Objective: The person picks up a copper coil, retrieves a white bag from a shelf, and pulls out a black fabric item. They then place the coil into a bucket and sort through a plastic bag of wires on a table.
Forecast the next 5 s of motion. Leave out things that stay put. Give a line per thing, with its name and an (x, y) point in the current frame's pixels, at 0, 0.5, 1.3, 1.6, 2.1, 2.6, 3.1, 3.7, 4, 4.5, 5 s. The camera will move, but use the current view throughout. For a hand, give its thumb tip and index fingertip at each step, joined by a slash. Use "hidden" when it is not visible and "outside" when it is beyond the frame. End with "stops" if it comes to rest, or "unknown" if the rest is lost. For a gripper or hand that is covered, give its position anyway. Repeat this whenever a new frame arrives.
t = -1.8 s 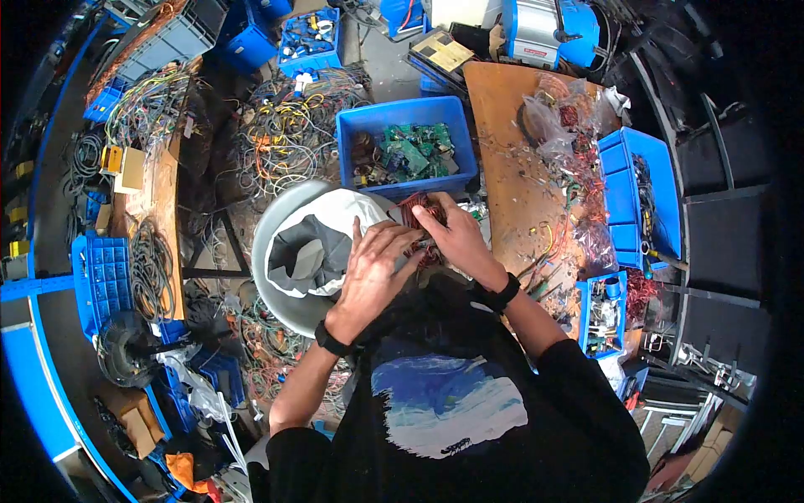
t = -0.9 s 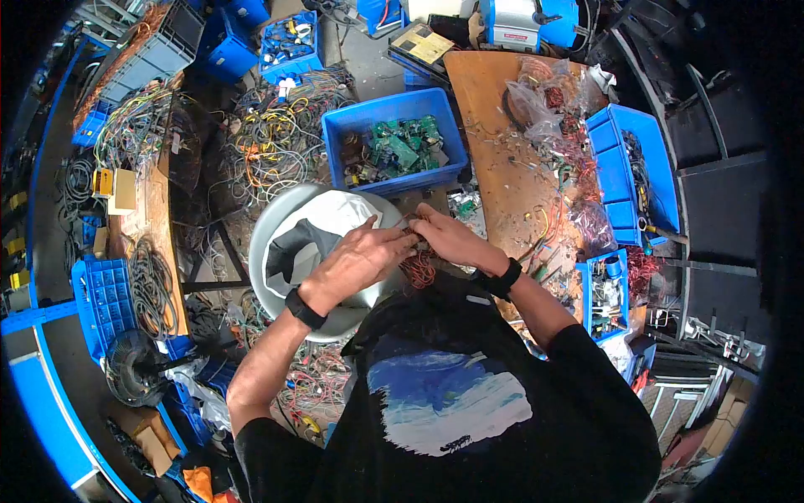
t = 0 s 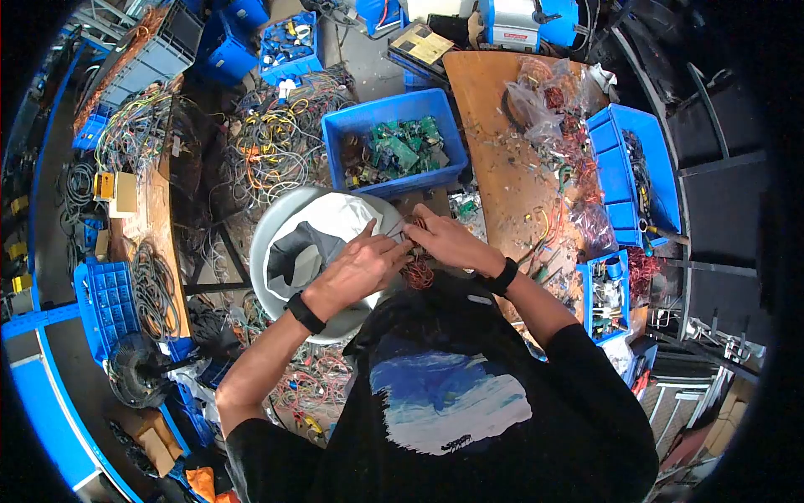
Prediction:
bundle of copper wire: (418, 255) (418, 260) (414, 246) (405, 238) (402, 252) (407, 270) (408, 265) (410, 236) (410, 249) (419, 231) (429, 234)
left hand: (393, 267)/(406, 246) (395, 268)/(402, 250) (397, 260)/(394, 242) (414, 261)/(387, 221) (399, 262)/(383, 236) (377, 272)/(386, 254) (384, 283)/(397, 258) (403, 240)/(394, 221) (394, 245)/(392, 232) (414, 241)/(406, 215) (405, 252)/(422, 235)
right hand: (408, 227)/(419, 220) (400, 229)/(412, 226) (406, 235)/(411, 222) (405, 217)/(409, 206) (400, 230)/(408, 231) (408, 257)/(404, 252) (414, 275)/(417, 246) (417, 225)/(423, 213) (410, 240)/(416, 233) (428, 211)/(434, 206) (423, 210)/(441, 208)

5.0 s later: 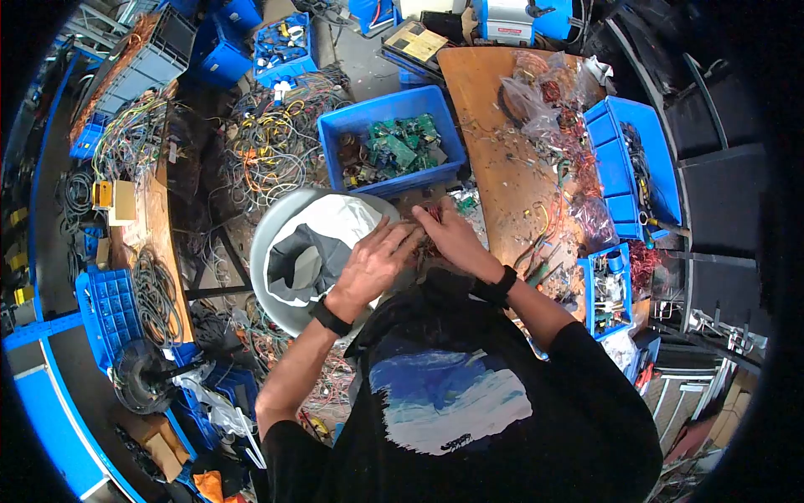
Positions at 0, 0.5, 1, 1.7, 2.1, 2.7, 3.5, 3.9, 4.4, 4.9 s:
bundle of copper wire: (427, 234) (494, 226) (522, 257) (485, 209) (395, 305) (345, 330) (237, 363) (209, 411) (247, 454) (379, 472)
white and dark gray fabric cover: (317, 245) (317, 245) (317, 251) (370, 259) (240, 422) (224, 455) (175, 450) (191, 400) stops
left hand: (403, 253)/(420, 235) (367, 246)/(367, 236) (311, 296)/(281, 290) (318, 320)/(320, 310) (232, 483)/(229, 480) (202, 481)/(202, 477) (148, 480)/(145, 481) (187, 408)/(187, 401) (241, 449)/(251, 444) (383, 465)/(389, 449)
right hand: (420, 210)/(439, 207) (499, 206)/(499, 215) (535, 234)/(534, 240) (482, 187)/(483, 185) (384, 297)/(390, 283) (334, 321)/(340, 314) (230, 356)/(237, 353) (205, 412)/(210, 397) (244, 455)/(255, 443) (393, 471)/(383, 464)

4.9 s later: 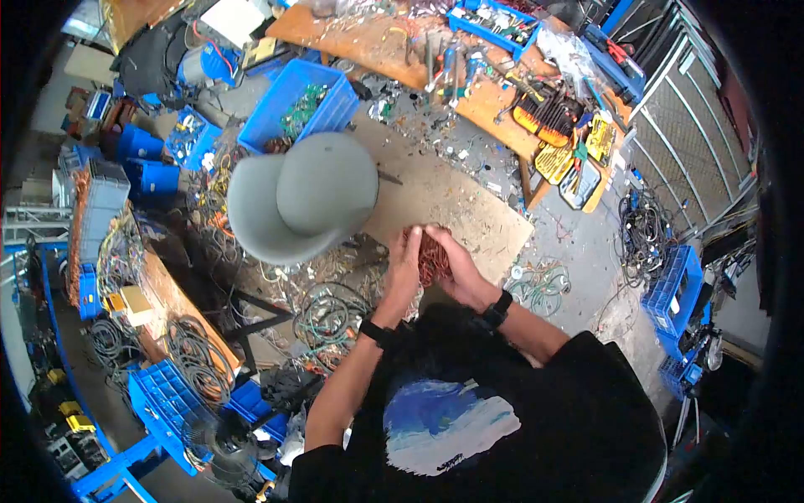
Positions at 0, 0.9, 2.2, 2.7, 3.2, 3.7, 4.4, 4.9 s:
bundle of copper wire: (430, 258) (499, 178) (528, 220) (532, 122) (507, 36) (523, 102) (561, 180) (576, 159)
clear plastic zip bag: hidden hidden hidden (565, 49) (565, 49) (565, 49) (576, 61) (589, 52)
left hand: (414, 229)/(415, 224) (439, 137)/(441, 142) (418, 141)/(417, 142) (348, 83)/(348, 83) (422, 7)/(426, 5) (526, 29)/(527, 30) (567, 68)/(573, 61) (576, 41)/(582, 45)
right hand: (432, 227)/(417, 234) (509, 152)/(492, 156) (522, 203)/(534, 204) (547, 111)/(547, 118) (528, 34)/(524, 36) (545, 108)/(538, 105) (576, 186)/(566, 182) (590, 160)/(581, 155)

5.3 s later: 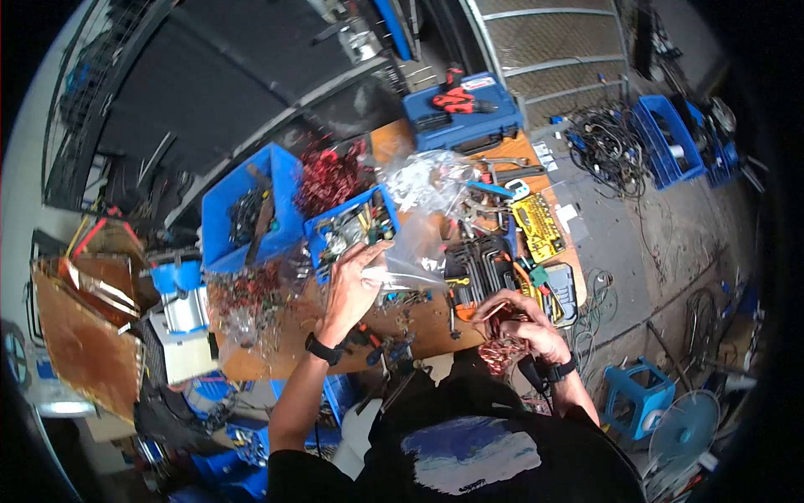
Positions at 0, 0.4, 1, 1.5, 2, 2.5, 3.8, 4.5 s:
bundle of copper wire: (502, 343) (338, 337) (249, 381) (239, 382) (240, 381) (245, 382) (272, 373) (257, 374)
clear plastic zip bag: (408, 258) (276, 308) (211, 354) (220, 370) (219, 363) (227, 363) (238, 358) (231, 350)
left hand: (380, 263)/(388, 246) (286, 332)/(284, 327) (226, 352)/(219, 345) (235, 377)/(236, 367) (233, 378)/(234, 369) (237, 372)/(244, 367) (232, 356)/(231, 352) (233, 359)/(235, 354)
right hand: (504, 328)/(484, 311) (329, 353)/(319, 339) (242, 376)/(247, 370) (227, 373)/(234, 368) (229, 371)/(235, 369) (237, 373)/(241, 370) (267, 367)/(270, 362) (248, 358)/(252, 356)

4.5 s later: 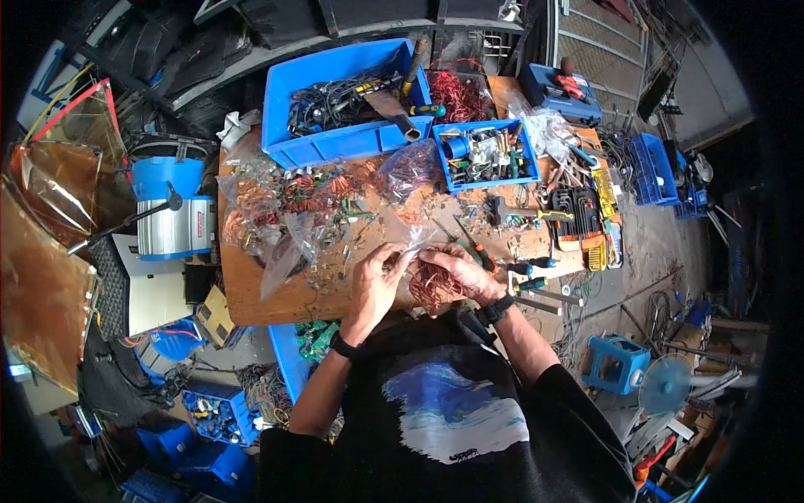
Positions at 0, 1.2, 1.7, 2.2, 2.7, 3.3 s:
bundle of copper wire: (435, 282) (431, 275) (425, 252) (428, 248) (418, 249) (414, 259)
left hand: (407, 255)/(402, 249) (410, 271)/(410, 261) (406, 276)/(409, 264) (402, 255)/(399, 247) (409, 269)/(401, 251) (425, 276)/(426, 264)
right hand: (427, 255)/(417, 256) (429, 259)/(421, 254) (439, 241)/(431, 240) (415, 251)/(414, 239) (405, 264)/(420, 237) (406, 284)/(406, 269)

